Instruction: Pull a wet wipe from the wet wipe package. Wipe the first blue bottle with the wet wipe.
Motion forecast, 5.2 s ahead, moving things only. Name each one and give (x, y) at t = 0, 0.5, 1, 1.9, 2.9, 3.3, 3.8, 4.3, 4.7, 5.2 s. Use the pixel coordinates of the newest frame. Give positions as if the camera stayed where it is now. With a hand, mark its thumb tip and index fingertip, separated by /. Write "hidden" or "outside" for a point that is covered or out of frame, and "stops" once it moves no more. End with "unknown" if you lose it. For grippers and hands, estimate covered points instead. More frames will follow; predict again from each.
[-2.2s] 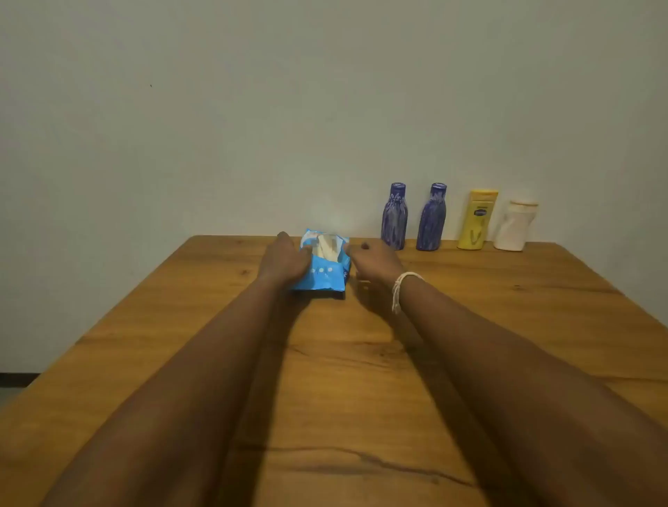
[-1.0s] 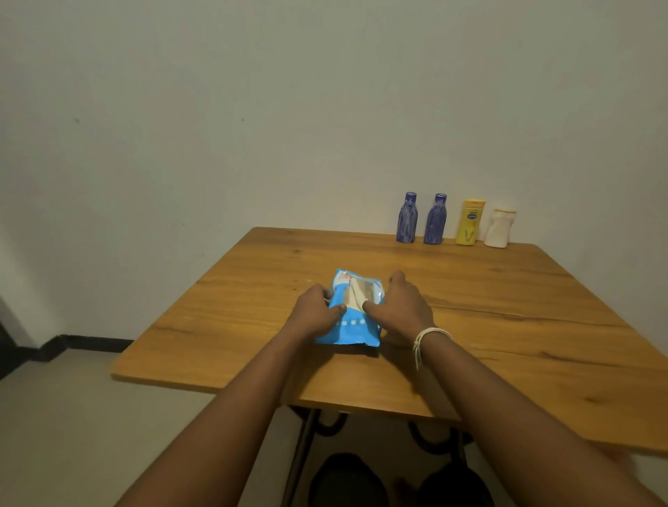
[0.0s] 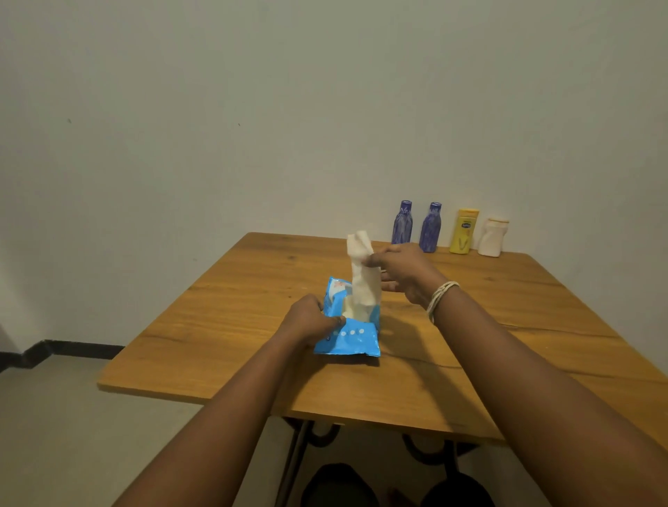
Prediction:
white wet wipe: (363, 276) (404, 260) (420, 265) (432, 271) (469, 251) (462, 200) (462, 193) (465, 197) (478, 195) (457, 224)
dark blue plastic bottle: (403, 226) (403, 226) (403, 226) (403, 226) (415, 226) (454, 245) (451, 244) (447, 244) (457, 240) (443, 242)
left hand: (343, 318)/(325, 309) (396, 250)/(391, 250) (413, 257)/(397, 244) (428, 268)/(429, 269) (424, 210)/(414, 208) (477, 223)/(465, 221) (481, 212)/(469, 209) (460, 206)/(447, 198) (457, 194)/(461, 198) (445, 194)/(463, 203)
right hand: (362, 263)/(365, 262) (405, 243)/(400, 239) (423, 255)/(425, 241) (437, 271)/(435, 260) (473, 247)/(473, 244) (473, 197)/(474, 209) (476, 191)/(462, 191) (477, 197)/(462, 193) (490, 184)/(474, 193) (457, 233)/(452, 221)

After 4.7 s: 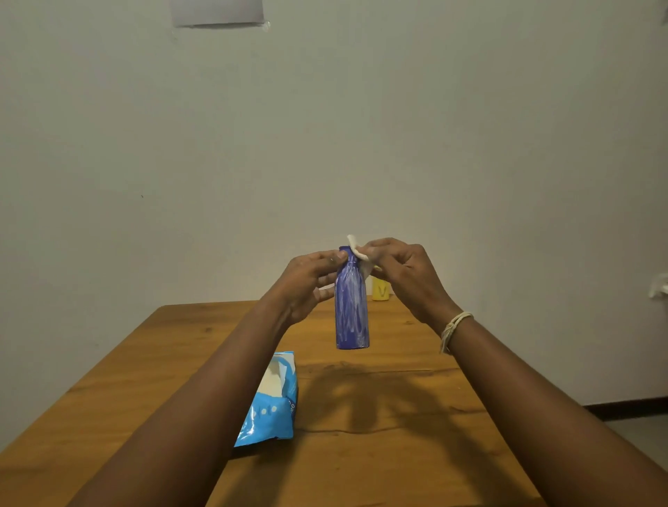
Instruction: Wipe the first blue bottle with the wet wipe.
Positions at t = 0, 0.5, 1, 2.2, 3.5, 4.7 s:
white wet wipe: (360, 257) (346, 286) (341, 282) (353, 306) (356, 259) (356, 300)
dark blue plastic bottle: (352, 300) (341, 303) (340, 293) (331, 271) (347, 301) (331, 283)
left hand: (345, 256)/(351, 259) (335, 257)/(354, 263) (334, 248)/(350, 255) (320, 225)/(340, 228) (337, 244)/(361, 266) (299, 217)/(321, 237)
right hand: (368, 247)/(357, 255) (346, 296)/(341, 284) (340, 294)/(337, 280) (359, 297)/(355, 286) (361, 257)/(361, 246) (360, 305)/(358, 288)

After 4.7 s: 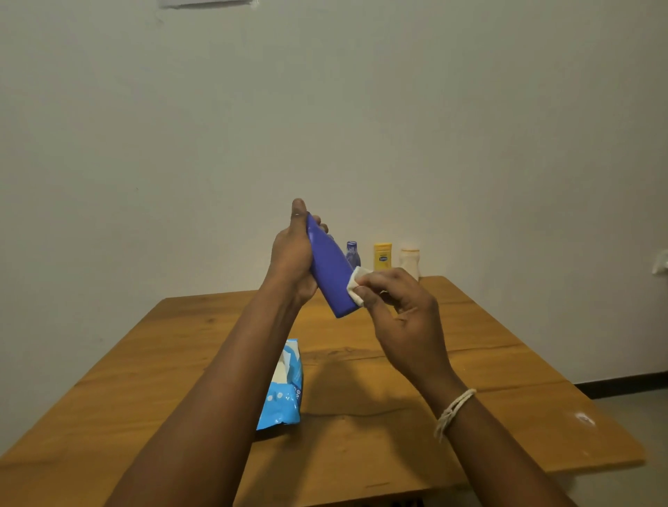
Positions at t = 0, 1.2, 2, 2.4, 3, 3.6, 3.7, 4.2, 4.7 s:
white wet wipe: (357, 284) (340, 309) (320, 256) (333, 272) (325, 285) (330, 248) (322, 245) (333, 305) (314, 250)
dark blue plastic bottle: (332, 269) (324, 267) (314, 258) (301, 266) (318, 279) (321, 293) (316, 277) (303, 268) (322, 301)
left hand: (296, 203)/(320, 223) (303, 207)/(335, 217) (284, 208)/(320, 209) (253, 249)/(279, 240) (308, 215)/(331, 225) (303, 224)/(347, 230) (291, 211)/(336, 217) (258, 229)/(287, 224) (307, 240)/(341, 257)
right hand: (362, 290)/(360, 273) (345, 309)/(342, 295) (324, 257)/(324, 247) (336, 276)/(338, 265) (329, 278)/(328, 256) (337, 242)/(335, 232) (331, 237)/(328, 226) (341, 297)/(348, 290) (321, 240)/(321, 233)

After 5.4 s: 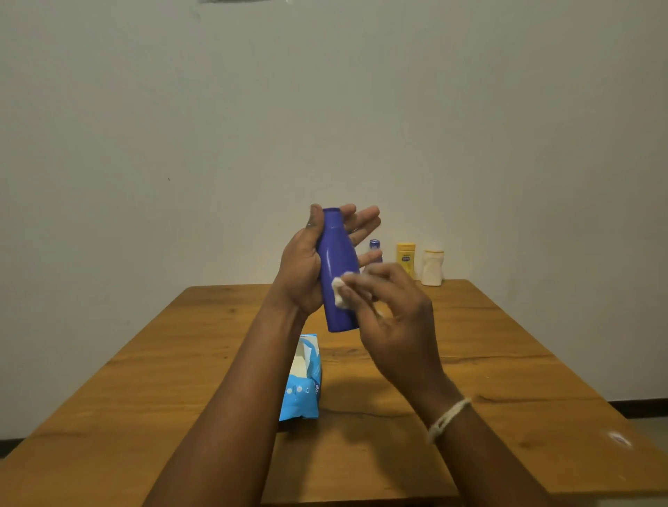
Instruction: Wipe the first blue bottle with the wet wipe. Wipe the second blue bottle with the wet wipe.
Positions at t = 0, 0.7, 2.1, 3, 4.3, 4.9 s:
white wet wipe: (341, 293) (373, 309) (358, 242) (381, 315) (415, 280) (428, 283)
dark blue plastic bottle: (339, 271) (338, 266) (348, 288) (341, 279) (347, 260) (347, 260)
dark blue plastic bottle: (375, 254) (375, 254) (375, 254) (375, 254) (375, 254) (384, 236)
left hand: (319, 211)/(356, 218) (326, 202)/(344, 213) (337, 217)/(389, 229) (324, 231)/(321, 232) (361, 252)/(340, 230) (376, 241)/(364, 247)
right hand: (344, 288)/(347, 271) (380, 310)/(382, 294) (364, 237)/(361, 229) (389, 300)/(386, 294) (417, 269)/(417, 269) (431, 273)/(429, 272)

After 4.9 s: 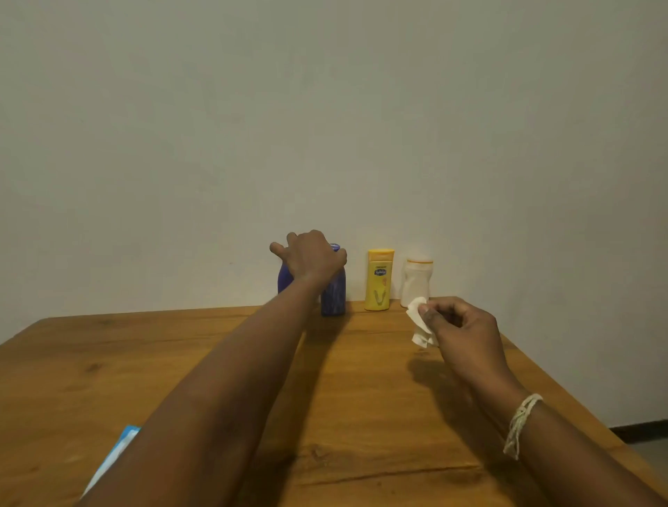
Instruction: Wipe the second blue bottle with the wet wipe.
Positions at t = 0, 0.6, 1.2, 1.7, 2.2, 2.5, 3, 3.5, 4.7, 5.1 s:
white wet wipe: (421, 321) (473, 302) (421, 335) (464, 421) (558, 354) hidden hidden hidden hidden outside
dark blue plastic bottle: (334, 283) (373, 303) hidden hidden hidden hidden hidden hidden hidden hidden
left hand: (338, 246)/(321, 255) (384, 257)/(365, 248) (435, 364)/(409, 330) (478, 410)/(481, 372) (474, 239)/(507, 258) (389, 287)/(504, 280) (271, 267)/(385, 251) (179, 200)/(281, 199) (23, 155)/(161, 152) outside/(103, 112)
right hand: (427, 305)/(423, 301) (481, 278)/(475, 272) (440, 313)/(409, 285) (505, 385)/(443, 336) unknown

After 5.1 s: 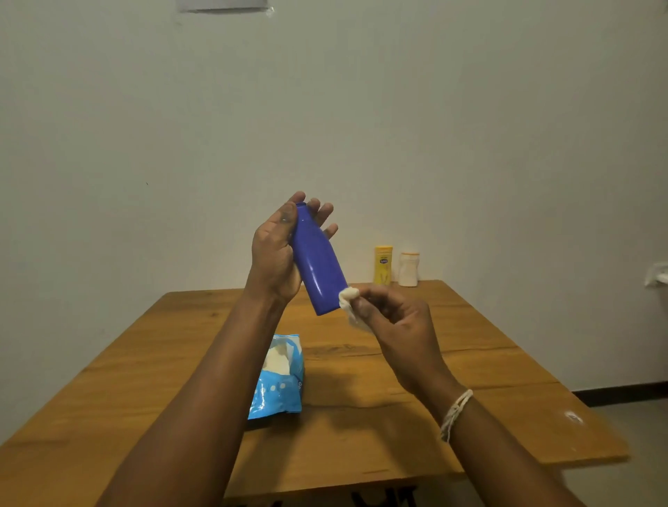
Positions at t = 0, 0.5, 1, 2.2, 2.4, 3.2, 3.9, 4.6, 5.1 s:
white wet wipe: (351, 304) (347, 272) (337, 241) (332, 260) (336, 234) (341, 234) (336, 255) (350, 228) (343, 267)
dark blue plastic bottle: (317, 260) (338, 284) (338, 280) (319, 275) (336, 279) (334, 276) (325, 279) (343, 269) (337, 263)
left hand: (294, 207)/(310, 200) (327, 208)/(346, 228) (322, 209)/(347, 217) (294, 214)/(321, 217) (312, 222)/(332, 232) (326, 221)/(341, 214) (318, 217)/(332, 206) (325, 215)/(326, 198) (323, 211)/(311, 204)
right hand: (357, 301)/(352, 287) (355, 273)/(350, 259) (344, 235)/(344, 227) (335, 258)/(337, 245) (338, 230)/(343, 218) (350, 234)/(351, 220) (342, 251)/(343, 234) (357, 227)/(356, 209) (345, 267)/(350, 251)

